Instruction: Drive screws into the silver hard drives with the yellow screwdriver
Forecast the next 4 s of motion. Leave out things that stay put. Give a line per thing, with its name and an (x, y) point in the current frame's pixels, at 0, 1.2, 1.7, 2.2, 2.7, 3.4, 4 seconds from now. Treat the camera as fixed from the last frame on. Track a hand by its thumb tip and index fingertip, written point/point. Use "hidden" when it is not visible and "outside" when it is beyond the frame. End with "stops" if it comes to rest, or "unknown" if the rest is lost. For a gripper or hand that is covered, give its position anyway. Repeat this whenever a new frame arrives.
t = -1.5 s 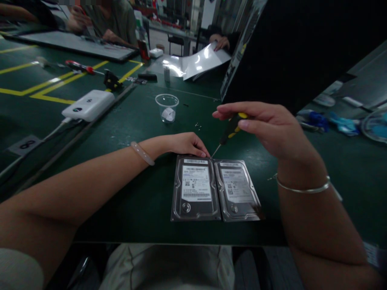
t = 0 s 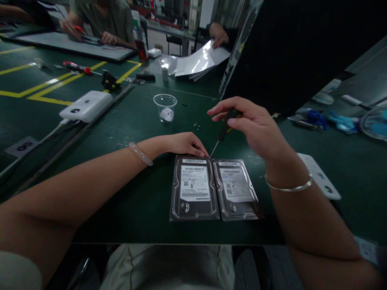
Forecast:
right hand: (226, 120)/(211, 116) (233, 121)/(218, 117) (234, 111)/(226, 114) (224, 113)/(228, 118) (220, 117)/(228, 117) (231, 127)/(233, 109) (221, 118)/(221, 113)

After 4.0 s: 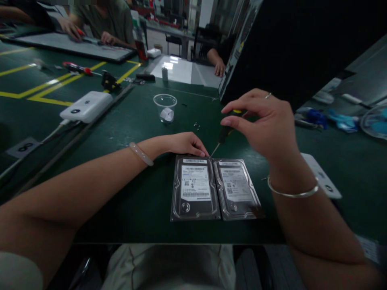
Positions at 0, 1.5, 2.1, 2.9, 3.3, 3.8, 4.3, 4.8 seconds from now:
right hand: (221, 118)/(221, 113) (221, 116)/(220, 123) (237, 129)/(232, 132) (229, 132)/(234, 122) (224, 131)/(223, 117) (231, 116)/(228, 112) (237, 127)/(223, 121) (238, 125)/(223, 123)

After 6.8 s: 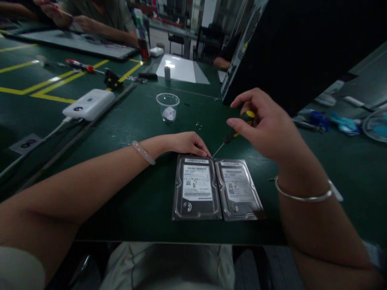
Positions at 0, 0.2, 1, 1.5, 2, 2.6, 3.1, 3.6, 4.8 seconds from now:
yellow and black screwdriver: (234, 132) (228, 129) (232, 133) (232, 134) (229, 131) (228, 131) (227, 130) (222, 130) (227, 132)
right hand: (228, 122)/(228, 110) (232, 124)/(232, 108) (233, 119)/(222, 120) (226, 119)/(218, 115) (228, 123)/(218, 114) (216, 117)/(221, 118) (232, 113)/(215, 116) (218, 122)/(209, 106) (224, 121)/(213, 116)

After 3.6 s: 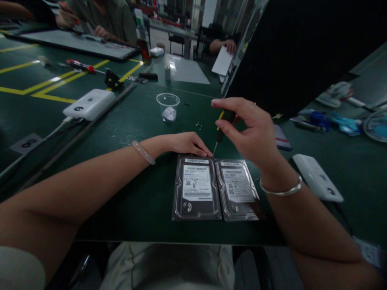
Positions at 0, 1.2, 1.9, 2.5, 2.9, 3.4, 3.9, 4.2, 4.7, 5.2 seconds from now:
yellow and black screwdriver: (222, 130) (227, 132) (225, 136) (231, 138) (223, 131) (222, 129) (231, 136) (231, 134) (233, 137) (222, 134)
right hand: (218, 122)/(209, 106) (224, 121)/(213, 116) (217, 133)/(218, 130) (229, 118)/(230, 134) (225, 124)/(217, 116) (229, 126)/(202, 114) (221, 125)/(222, 127) (238, 123)/(215, 113) (222, 118)/(237, 132) (220, 132)/(212, 121)

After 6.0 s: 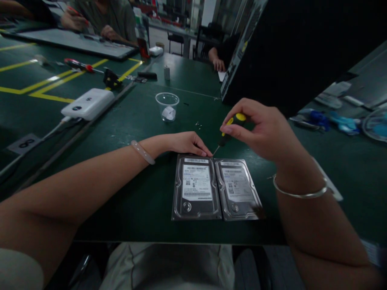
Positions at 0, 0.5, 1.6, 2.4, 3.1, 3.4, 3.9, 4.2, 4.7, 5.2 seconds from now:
right hand: (219, 129)/(226, 127) (220, 121)/(217, 111) (221, 133)/(212, 109) (230, 132)/(219, 117) (224, 122)/(220, 114) (239, 121)/(223, 105) (226, 116)/(225, 106) (243, 123)/(226, 107) (223, 116)/(218, 113) (221, 117)/(225, 117)

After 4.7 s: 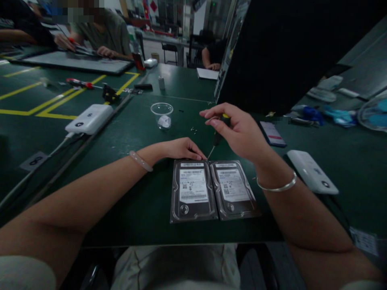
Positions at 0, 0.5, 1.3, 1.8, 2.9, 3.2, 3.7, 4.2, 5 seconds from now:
right hand: (210, 123)/(205, 121) (208, 124)/(212, 123) (206, 129)/(205, 112) (212, 124)/(205, 115) (207, 123)/(202, 113) (222, 124)/(203, 109) (213, 124)/(204, 108) (207, 123)/(202, 112) (224, 121)/(203, 115)

